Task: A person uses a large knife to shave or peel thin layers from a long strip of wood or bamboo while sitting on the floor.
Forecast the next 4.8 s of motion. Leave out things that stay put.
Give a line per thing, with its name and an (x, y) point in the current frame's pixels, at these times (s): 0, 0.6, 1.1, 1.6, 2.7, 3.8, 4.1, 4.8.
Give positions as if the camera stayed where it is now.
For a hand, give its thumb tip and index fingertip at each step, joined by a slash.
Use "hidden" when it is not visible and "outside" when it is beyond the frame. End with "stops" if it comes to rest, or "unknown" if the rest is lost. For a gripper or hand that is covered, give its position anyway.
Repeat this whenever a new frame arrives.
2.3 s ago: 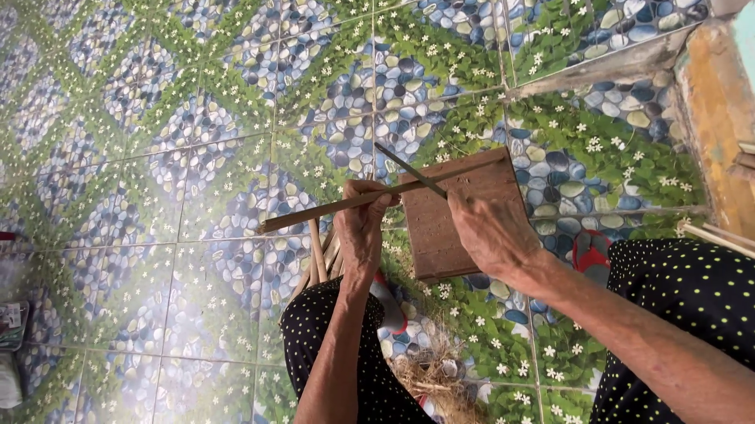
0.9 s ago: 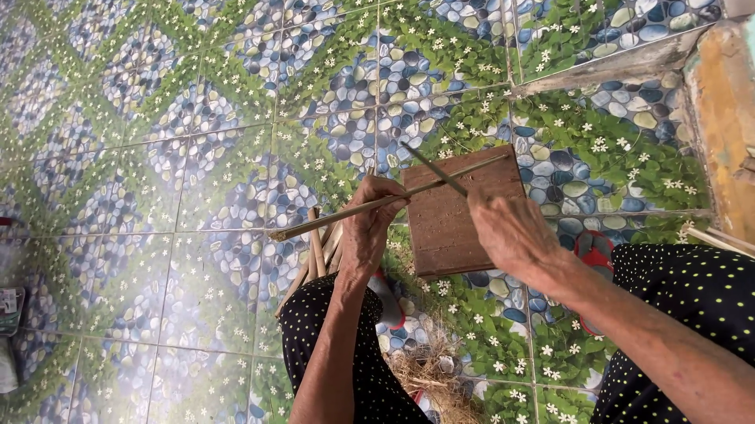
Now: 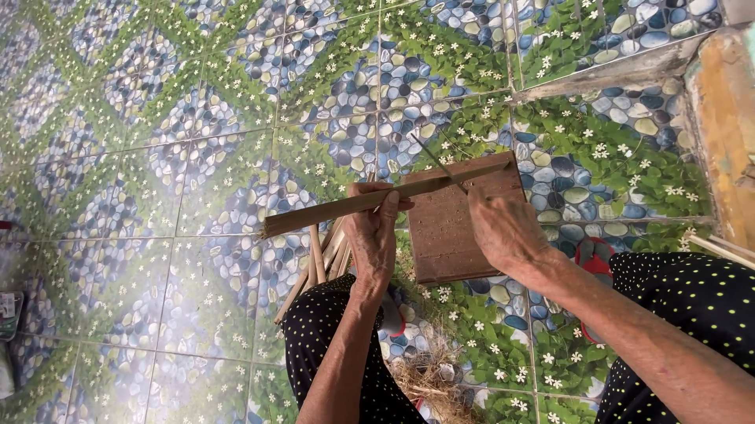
large knife with wooden handle: (465, 191) (490, 191) (488, 195) (500, 190) (440, 208) (454, 196) (454, 197) (494, 184)
right hand: (485, 212)/(481, 204) (500, 213)/(506, 222) (498, 213)/(499, 215) (497, 197)/(500, 206) (457, 228)/(451, 221) (473, 210)/(464, 212) (474, 212)/(467, 214) (505, 203)/(506, 209)

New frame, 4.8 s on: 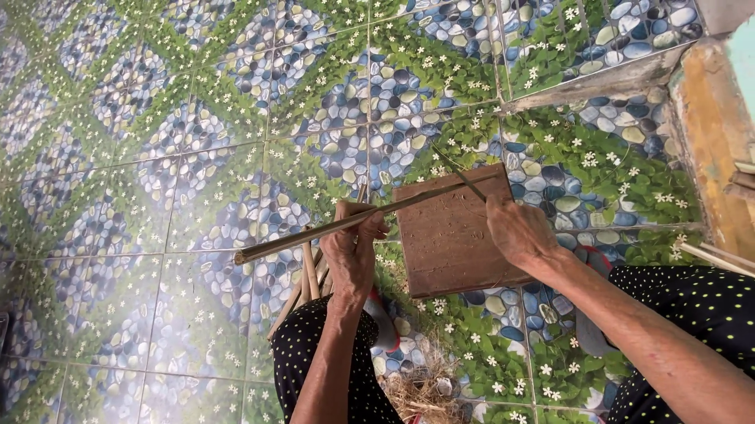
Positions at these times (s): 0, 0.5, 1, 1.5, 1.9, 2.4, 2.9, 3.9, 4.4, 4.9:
bundle of long bamboo strips: (370, 214) (369, 218) (373, 225) (373, 226) (367, 215) (354, 215) stops
large knife with wooden handle: (484, 198) (501, 196) (464, 213) (495, 199) (517, 197) (456, 204) (417, 216) (439, 220) (432, 224) (441, 218)
left hand: (376, 210)/(378, 218) (378, 212)/(381, 214) (378, 218)/(390, 216) (374, 218)/(388, 217) (373, 208)/(379, 204) (358, 204)/(369, 202) (364, 205)/(375, 203) (361, 206)/(371, 210) stops
right hand: (495, 217)/(497, 222) (505, 212)/(501, 221) (481, 230)/(472, 224) (502, 212)/(505, 216) (521, 212)/(524, 214) (455, 212)/(461, 219) (434, 232)/(429, 224) (461, 243)/(455, 233) (462, 250)/(450, 233) (466, 242)/(466, 246)

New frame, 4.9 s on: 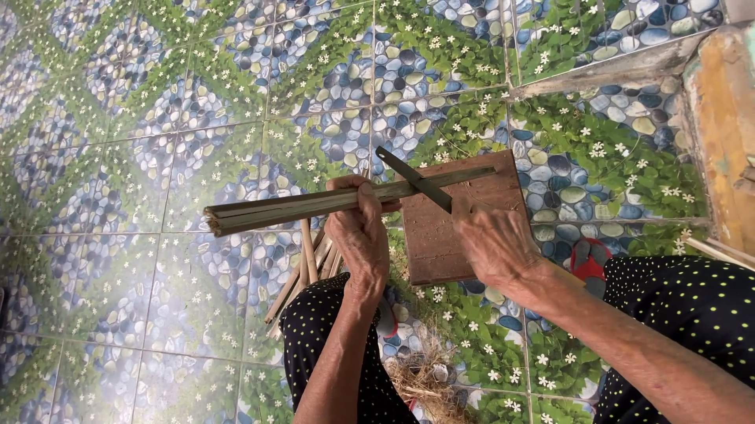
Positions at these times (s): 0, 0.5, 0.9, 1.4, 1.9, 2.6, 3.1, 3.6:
bundle of long bamboo strips: (354, 197) (354, 198) (354, 197) (355, 197) (357, 202) (342, 197) (371, 176) (401, 163)
large knife with wooden handle: (445, 201) (436, 206) (458, 193) (467, 192) (484, 192) (510, 188) (576, 164) (606, 136)
left hand: (361, 187)/(372, 189) (364, 189)/(373, 192) (363, 184)/(372, 186) (369, 187)/(377, 189) (373, 191)/(383, 193) (370, 183)/(377, 183) (331, 180)/(342, 177) (340, 168)/(356, 171)
right hand: (470, 227)/(470, 231) (456, 227)/(452, 226) (481, 214)/(474, 213) (482, 206)/(478, 213) (494, 210)/(497, 224) (516, 203)/(523, 197) (563, 151)/(552, 152) (595, 116)/(577, 111)

